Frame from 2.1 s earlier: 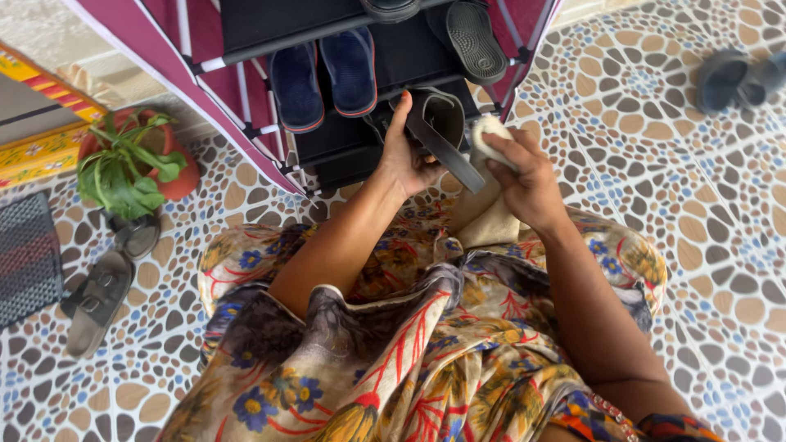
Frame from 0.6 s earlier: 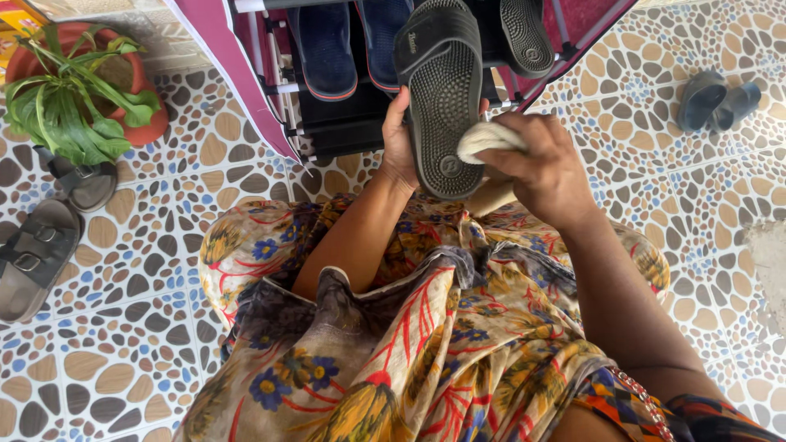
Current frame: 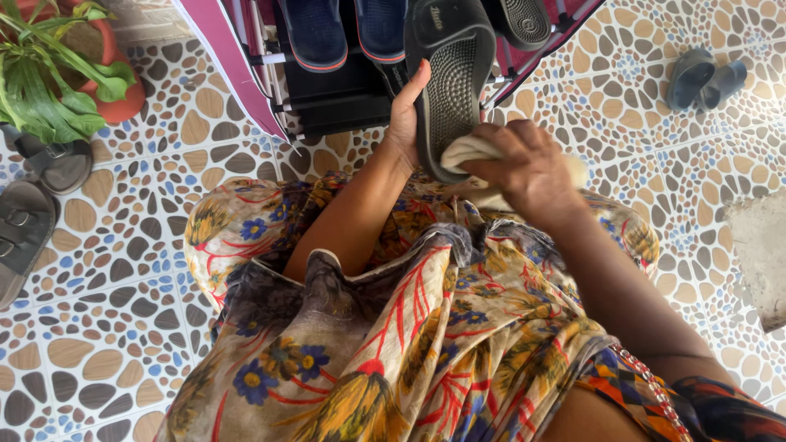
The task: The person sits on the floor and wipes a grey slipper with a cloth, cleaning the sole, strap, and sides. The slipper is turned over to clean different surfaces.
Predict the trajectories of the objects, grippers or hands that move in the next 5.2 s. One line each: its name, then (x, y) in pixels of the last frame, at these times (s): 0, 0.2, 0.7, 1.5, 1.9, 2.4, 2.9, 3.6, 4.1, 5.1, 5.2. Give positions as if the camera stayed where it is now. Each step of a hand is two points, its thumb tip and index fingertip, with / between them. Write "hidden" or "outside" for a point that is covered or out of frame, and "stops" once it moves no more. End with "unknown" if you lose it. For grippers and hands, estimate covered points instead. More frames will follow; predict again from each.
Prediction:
grey slide slipper: (451, 80) (450, 77) (471, 100) (480, 102) (471, 120) (480, 103) (491, 93) (486, 98) (471, 85) (496, 101) (519, 124)
cream cloth: (479, 160) (507, 148) (543, 164) (519, 162) (519, 120) (523, 147) (545, 156) (532, 156) (533, 148) (553, 151) (559, 165)
left hand: (422, 56)/(471, 70) (422, 64)/(469, 86) (467, 102)/(491, 114) (468, 98)/(444, 75) (445, 99)/(444, 92) (474, 104)/(444, 85) (491, 106)/(455, 65) (482, 109)/(452, 77) (463, 102)/(435, 73) (477, 110)/(461, 68) (500, 127)/(495, 80)
right hand: (475, 179)/(478, 161) (482, 155)/(495, 124) (548, 125)/(561, 92) (514, 146)/(537, 109) (523, 137)/(514, 114) (543, 128)/(528, 103) (560, 124)/(558, 94) (546, 122)/(545, 90) (544, 127)/(535, 100) (579, 114)/(589, 90) (607, 107)/(596, 89)

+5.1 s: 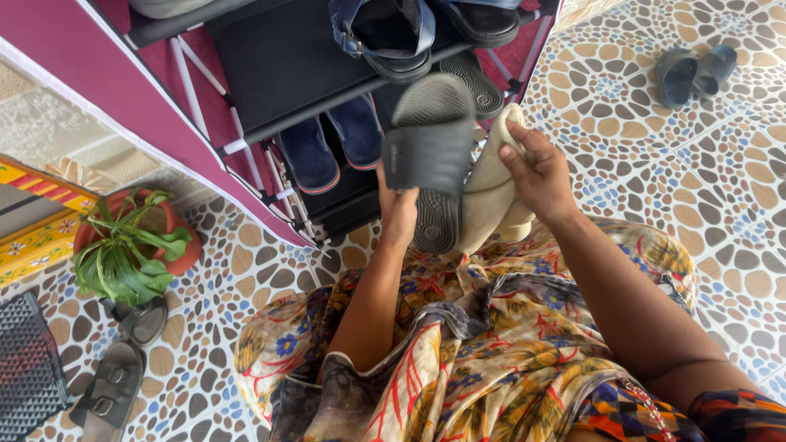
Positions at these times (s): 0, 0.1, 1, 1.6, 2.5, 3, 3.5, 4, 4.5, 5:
grey slide slipper: (432, 160) (458, 173) (448, 177) (462, 185) (454, 187) (442, 185) (443, 180) (425, 178) (429, 182) (442, 196)
cream cloth: (494, 187) (502, 198) (478, 173) (614, 154) (513, 192) (491, 214) (498, 180) (498, 148) (503, 191) (477, 176)
left hand: (418, 174)/(394, 144) (442, 181)/(424, 145) (481, 215)/(417, 136) (464, 206)/(442, 148) (466, 208)/(431, 148) (467, 213)/(421, 148) (469, 212)/(417, 145) (450, 192)/(407, 149) (429, 208)/(405, 142) (448, 230)/(428, 154)
right hand: (501, 151)/(503, 128) (519, 140)/(507, 126) (462, 199)/(475, 167) (567, 160)/(579, 140) (533, 189)/(508, 183) (516, 207)/(491, 201) (509, 192)/(476, 177) (498, 163)/(484, 162) (519, 161)/(488, 148) (475, 177)/(449, 165)

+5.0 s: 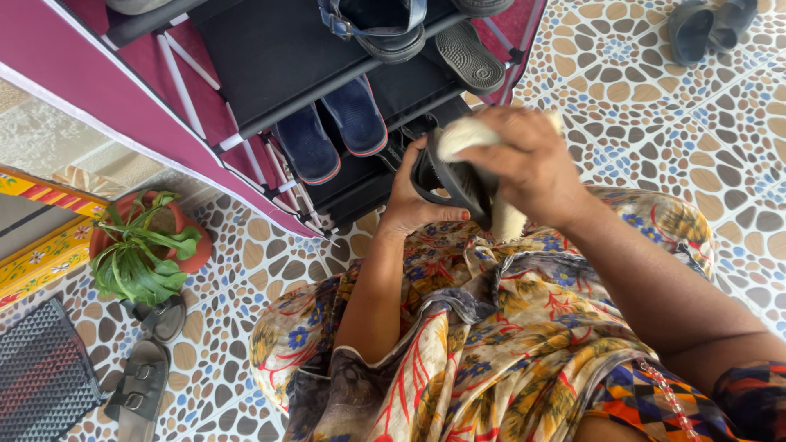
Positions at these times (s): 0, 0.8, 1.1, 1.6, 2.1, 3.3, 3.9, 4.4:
grey slide slipper: (454, 182) (458, 182) (450, 177) (421, 164) (424, 157) (417, 132) (437, 133) (432, 134)
cream cloth: (491, 160) (508, 188) (513, 189) (512, 204) (494, 217) (509, 170) (522, 208) (521, 214)
left hand: (462, 217)/(439, 138) (460, 229)/(446, 138) (445, 229)/(427, 132) (419, 213)/(389, 131) (397, 181)/(391, 134) (399, 165)/(450, 142) (425, 182)/(438, 145) (408, 174)/(442, 144)
right hand: (489, 161)/(462, 150) (505, 158)/(471, 134) (509, 154)/(474, 137) (519, 161)/(481, 154) (499, 230)/(494, 156) (534, 160)/(507, 133) (486, 171)/(470, 158) (486, 190)/(464, 179)

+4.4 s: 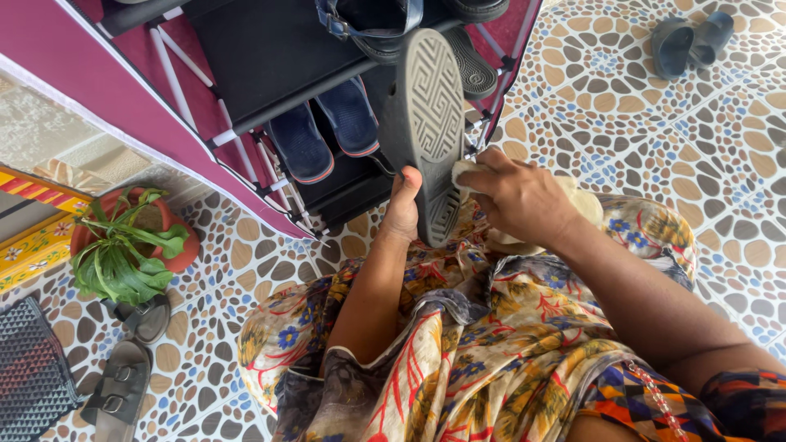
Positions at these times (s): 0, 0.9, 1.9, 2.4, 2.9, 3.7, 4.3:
grey slide slipper: (430, 135) (436, 136) (430, 133) (394, 135) (419, 132) (411, 130) (411, 134)
cream cloth: (516, 215) (522, 204) (503, 226) (489, 197) (496, 198) (462, 213) (474, 211)
left hand: (406, 174)/(439, 146) (423, 165)/(442, 150) (402, 161)/(446, 149) (352, 162)/(434, 137) (399, 175)/(431, 145) (390, 181)/(423, 143) (379, 177)/(429, 149)
right hand: (482, 191)/(461, 180) (465, 202)/(451, 183) (458, 207)/(447, 192) (482, 185)/(478, 148) (458, 200)/(434, 192) (451, 196)/(431, 180) (459, 189)/(438, 174)

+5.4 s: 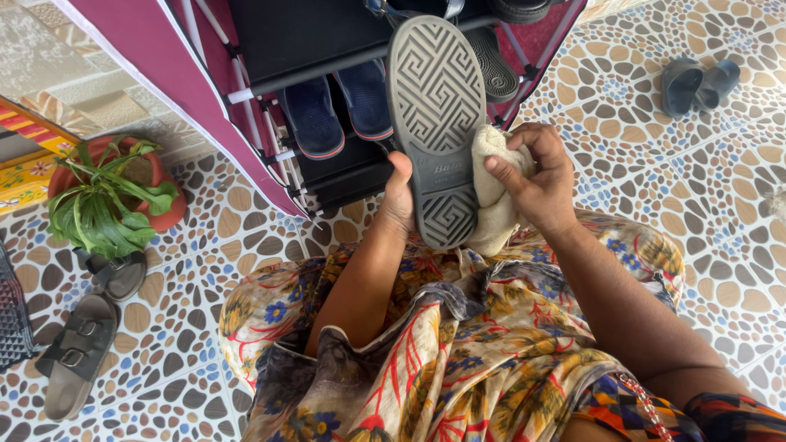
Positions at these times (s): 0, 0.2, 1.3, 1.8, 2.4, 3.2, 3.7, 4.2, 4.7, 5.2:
grey slide slipper: (438, 131) (426, 123) (434, 122) (429, 124) (420, 119) (436, 124) (432, 124) (437, 123) (432, 122) (445, 131)
cream cloth: (495, 190) (481, 178) (484, 210) (487, 215) (502, 196) (495, 197) (479, 226) (490, 220) (478, 228) (496, 219)
left hand: (390, 155)/(457, 143) (392, 158)/(447, 142) (392, 150)/(447, 140) (395, 148)/(442, 135) (377, 145)/(440, 133) (385, 149)/(448, 134) (384, 149)/(449, 139) (392, 149)/(449, 142) (385, 148)/(443, 138) (402, 159)/(447, 146)
right hand: (486, 159)/(506, 144) (480, 185)/(486, 157) (475, 182)/(486, 154) (466, 187)/(473, 152) (488, 169)/(487, 139) (484, 174)/(478, 147) (462, 205)/(451, 175) (469, 191)/(460, 163) (457, 219)/(446, 188) (476, 193)/(471, 172)

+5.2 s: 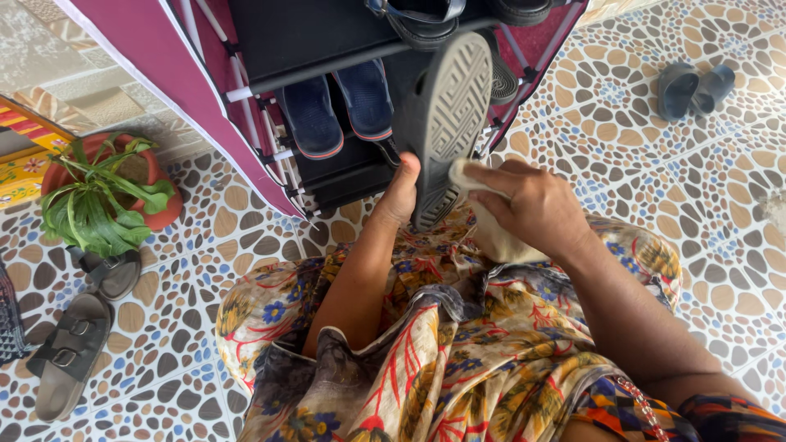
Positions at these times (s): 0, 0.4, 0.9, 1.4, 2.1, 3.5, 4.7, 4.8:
grey slide slipper: (446, 129) (463, 134) (462, 134) (438, 123) (420, 116) (425, 115) (432, 122) (434, 123)
cream cloth: (496, 219) (512, 216) (510, 226) (504, 226) (509, 197) (468, 216) (495, 194) (489, 214)
left hand: (402, 156)/(447, 145) (423, 162)/(437, 142) (419, 161)/(448, 145) (384, 146)/(446, 134) (364, 141)/(444, 124) (381, 150)/(445, 134) stops
right hand: (476, 192)/(472, 171) (495, 185)/(491, 163) (485, 196)/(474, 172) (479, 209)/(470, 182) (497, 175)/(494, 147) (455, 200)/(443, 177) (485, 169)/(478, 145) (474, 186)/(467, 164)

